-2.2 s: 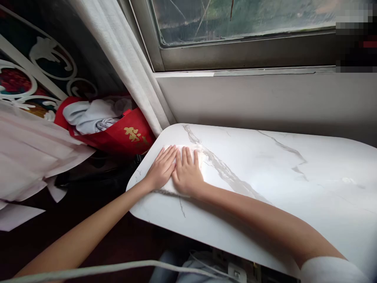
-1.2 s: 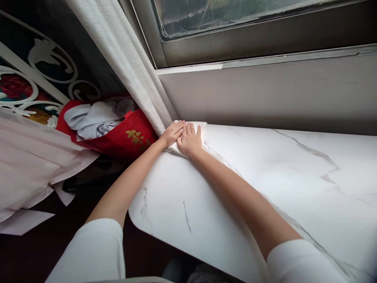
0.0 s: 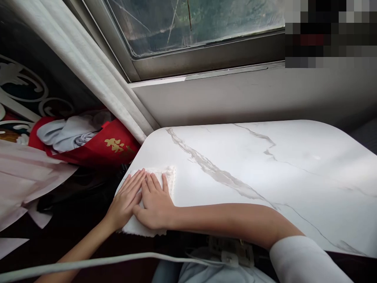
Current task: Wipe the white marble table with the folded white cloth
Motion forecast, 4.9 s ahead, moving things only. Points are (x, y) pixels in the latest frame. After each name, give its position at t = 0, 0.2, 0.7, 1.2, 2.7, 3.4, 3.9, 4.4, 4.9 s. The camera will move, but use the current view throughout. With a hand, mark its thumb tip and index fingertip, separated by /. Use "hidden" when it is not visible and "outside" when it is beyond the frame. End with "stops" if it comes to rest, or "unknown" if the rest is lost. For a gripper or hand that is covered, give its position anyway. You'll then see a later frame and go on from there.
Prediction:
folded white cloth: (147, 200) (151, 184) (188, 135) (189, 158) (233, 145) (264, 184) (262, 133) (284, 156) (336, 213)
left hand: (141, 192)/(147, 174) (148, 178)/(153, 161) (185, 129)/(187, 123) (186, 154)/(187, 142) (232, 140)/(229, 131) (258, 173)/(256, 158) (260, 126)/(257, 119) (284, 149)/(277, 137) (345, 208)/(330, 180)
right hand: (133, 205)/(142, 178) (144, 178)/(148, 162) (182, 127)/(187, 122) (184, 154)/(186, 143) (234, 139)/(230, 131) (265, 171)/(258, 156) (265, 126)/(260, 119) (287, 149)/(279, 137) (345, 203)/(331, 176)

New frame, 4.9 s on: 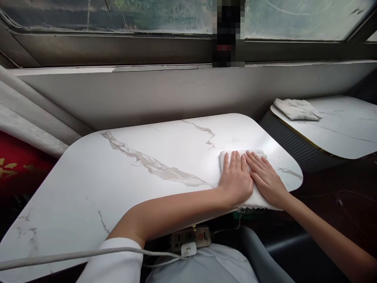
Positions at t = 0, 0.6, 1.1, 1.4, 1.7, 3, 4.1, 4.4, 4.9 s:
folded white cloth: (248, 179) (234, 128) (244, 126) (267, 148) (276, 173) (219, 126) (199, 167) (185, 133) (182, 127)
left hand: (251, 174)/(244, 156) (232, 121)/(227, 115) (244, 120)/(238, 114) (269, 141)/(260, 131) (281, 167)/(271, 151) (219, 121)/(215, 114) (193, 158)/(192, 145) (181, 126)/(180, 120) (178, 120)/(177, 114)
right hand: (252, 170)/(244, 153) (233, 120)/(226, 115) (244, 117)/(238, 114) (269, 138)/(259, 132) (279, 164)/(270, 151) (222, 120)/(216, 114) (197, 163)/(190, 147) (184, 131)/(182, 121) (182, 123)/(179, 115)

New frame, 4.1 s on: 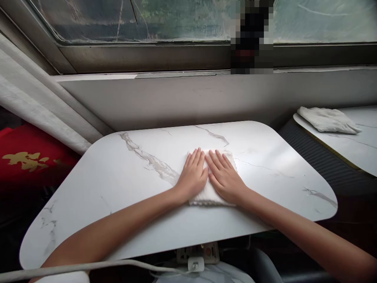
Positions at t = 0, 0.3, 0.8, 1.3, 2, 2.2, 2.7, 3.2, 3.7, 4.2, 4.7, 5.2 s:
folded white cloth: (211, 177) (198, 139) (196, 132) (189, 180) (169, 150) (168, 136) (165, 145) (122, 229) (136, 161) (134, 140) (106, 160) (65, 241)
left hand: (206, 167)/(205, 152) (194, 132)/(193, 125) (192, 125)/(191, 119) (184, 173)/(184, 157) (166, 142)/(165, 133) (164, 130)/(162, 122) (161, 139)/(161, 130) (117, 217)/(123, 190) (130, 155)/(133, 143) (128, 133)/(132, 126) (96, 155)/(103, 144) (49, 231)/(63, 203)
right hand: (209, 173)/(204, 155) (197, 137)/(196, 126) (196, 128)/(193, 120) (186, 180)/(183, 161) (166, 147)/(165, 134) (165, 134)/(164, 124) (162, 143)/(162, 132) (112, 250)/(114, 204) (130, 157)/(131, 145) (127, 136)/(131, 126) (94, 159)/(101, 144) (20, 279)/(47, 221)

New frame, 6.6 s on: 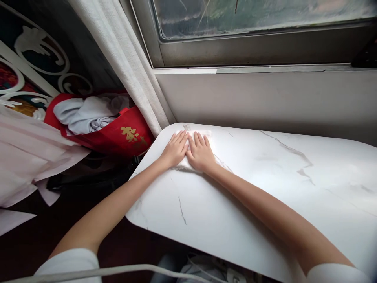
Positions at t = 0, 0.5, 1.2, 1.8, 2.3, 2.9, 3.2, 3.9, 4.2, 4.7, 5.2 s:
folded white cloth: (190, 152) (202, 221) (223, 135) (234, 163) (276, 261) (262, 162) (272, 142) (317, 213) (353, 267) (320, 175) (318, 153)
left hand: (186, 144)/(190, 134) (195, 216)/(202, 190) (220, 128)/(221, 121) (234, 155)/(232, 143) (268, 250)/(271, 217) (262, 155)/(259, 143) (272, 134)/(271, 126) (317, 204)/(311, 180) (347, 260)/(342, 223) (323, 165)/(316, 151) (322, 147)/(316, 136)
right hand: (188, 149)/(190, 135) (200, 233)/(194, 194) (223, 130)/(223, 121) (237, 160)/(234, 144) (272, 261)/(275, 226) (265, 157)/(260, 143) (276, 136)/(273, 126) (318, 209)/(314, 180) (344, 266)/(376, 239) (324, 167)/(316, 151) (329, 149)/(321, 137)

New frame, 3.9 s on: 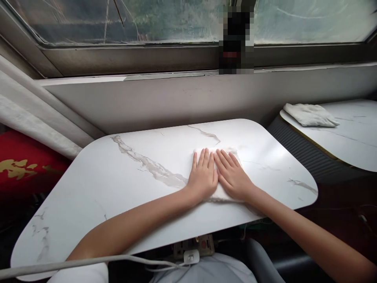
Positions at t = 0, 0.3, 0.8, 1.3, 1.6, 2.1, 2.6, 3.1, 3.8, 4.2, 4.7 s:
folded white cloth: (218, 175) (229, 200) (224, 147) (223, 132) (237, 148) (280, 185) (255, 143) (248, 128) (282, 184) (276, 183) (231, 135)
left hand: (216, 168)/(213, 153) (229, 197)/(227, 175) (221, 140)/(219, 131) (222, 128)/(220, 121) (236, 144)/(230, 134) (281, 180)/(270, 161) (258, 137)/(249, 128) (248, 122)/(242, 116) (287, 181)/(276, 162) (275, 173)/(269, 158) (229, 126)/(227, 121)
right hand: (217, 172)/(212, 153) (228, 202)/(229, 177) (223, 141)/(220, 131) (226, 128)/(222, 121) (238, 144)/(232, 134) (281, 179)/(270, 160) (258, 135)/(249, 128) (248, 120)/(242, 117) (288, 179)/(278, 161) (275, 180)/(270, 160) (232, 132)/(228, 122)

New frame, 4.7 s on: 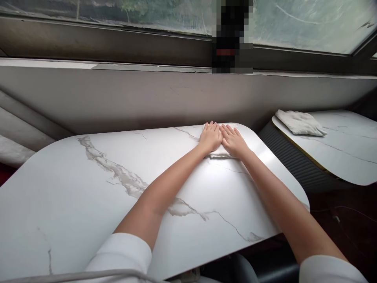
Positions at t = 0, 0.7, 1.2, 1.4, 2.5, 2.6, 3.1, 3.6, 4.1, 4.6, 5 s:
folded white cloth: (223, 141) (220, 150) (213, 221) (205, 209) (170, 151) (170, 166) (142, 244) (122, 175) (118, 146) (103, 187) (35, 279)
left hand: (221, 132)/(218, 125) (218, 141)/(216, 132) (209, 211)/(212, 188) (199, 196)/(202, 176) (167, 143)/(166, 134) (166, 158)/(167, 146) (137, 231)/(143, 200) (114, 167)/(119, 152) (109, 141)/(115, 131) (93, 176)/(102, 160) (29, 258)/(48, 221)
right hand: (223, 138)/(219, 127) (219, 145)/(218, 133) (211, 218)/(209, 190) (202, 204)/(197, 176) (170, 147)/(170, 135) (168, 161)/(169, 147) (139, 244)/(134, 209) (115, 169)/(116, 153) (109, 141)/(113, 130) (89, 183)/(98, 161) outside/(31, 235)

